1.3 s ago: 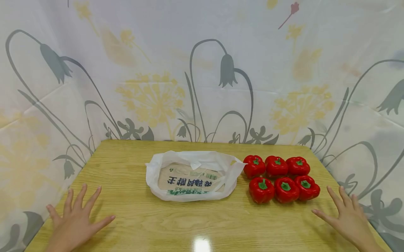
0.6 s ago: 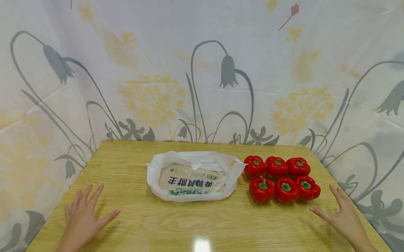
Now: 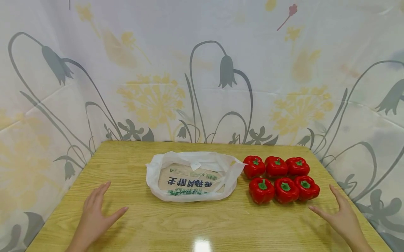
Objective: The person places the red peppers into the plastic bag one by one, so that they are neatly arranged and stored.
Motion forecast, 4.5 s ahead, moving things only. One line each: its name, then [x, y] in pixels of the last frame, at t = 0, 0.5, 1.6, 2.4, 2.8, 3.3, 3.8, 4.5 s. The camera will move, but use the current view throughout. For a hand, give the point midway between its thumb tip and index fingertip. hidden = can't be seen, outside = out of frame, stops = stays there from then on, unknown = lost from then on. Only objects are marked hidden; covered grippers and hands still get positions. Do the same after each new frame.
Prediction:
left hand: [121, 193] [128, 190] [142, 184] [149, 179] [151, 177] [155, 177] stops
right hand: [322, 193] [319, 192] [312, 189] [309, 186] [308, 184] [308, 185] [309, 184] [316, 180]

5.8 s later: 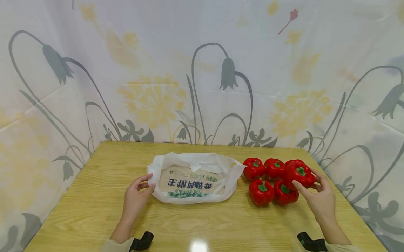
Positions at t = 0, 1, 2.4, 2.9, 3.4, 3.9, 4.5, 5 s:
red bell pepper: [299, 176] [275, 170] [254, 168] [244, 168] [235, 168] [226, 168] [215, 167] [210, 166]
right hand: [303, 173] [279, 167] [258, 165] [248, 165] [239, 166] [230, 166] [219, 165] [213, 163]

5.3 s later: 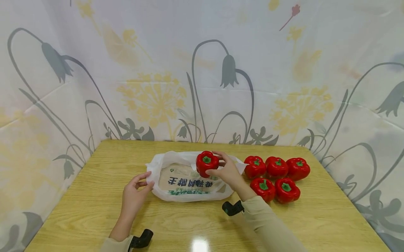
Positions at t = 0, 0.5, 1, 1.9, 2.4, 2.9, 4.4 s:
red bell pepper: [207, 164] [197, 160] [187, 158] [176, 165] stops
right hand: [211, 160] [203, 157] [193, 155] [182, 162] [184, 160] [186, 158] [209, 174]

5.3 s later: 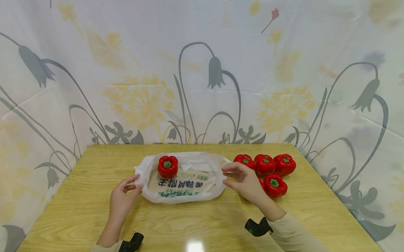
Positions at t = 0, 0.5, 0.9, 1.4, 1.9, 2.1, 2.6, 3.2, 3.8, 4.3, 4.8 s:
red bell pepper: [275, 186] [275, 186] [275, 186] [275, 186] [275, 186] [275, 186] [275, 186] [276, 185] [276, 185] [279, 182] [285, 173]
right hand: [225, 175] [240, 174] [253, 174] [269, 175] [273, 181] [275, 182] [277, 184] [274, 185] [276, 184] [280, 180] [285, 172]

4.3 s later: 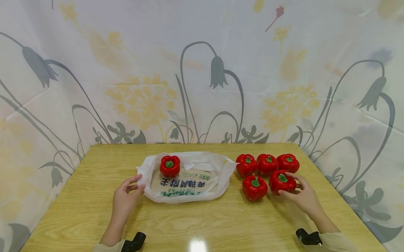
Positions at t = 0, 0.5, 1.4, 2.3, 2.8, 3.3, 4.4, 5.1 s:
red bell pepper: [282, 182] [288, 173] [281, 169] [270, 167] [263, 165] [256, 164] [240, 161] [226, 162]
right hand: [283, 180] [288, 172] [282, 167] [269, 166] [263, 164] [257, 163] [240, 160] [226, 161]

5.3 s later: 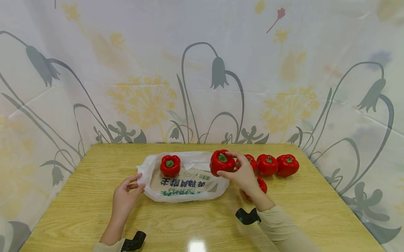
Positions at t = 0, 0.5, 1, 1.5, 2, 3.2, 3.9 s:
red bell pepper: [222, 163] [214, 162] [206, 159] [198, 155] [194, 155] [188, 164] [187, 163]
right hand: [223, 161] [215, 161] [207, 157] [199, 153] [194, 153] [191, 163] [194, 161]

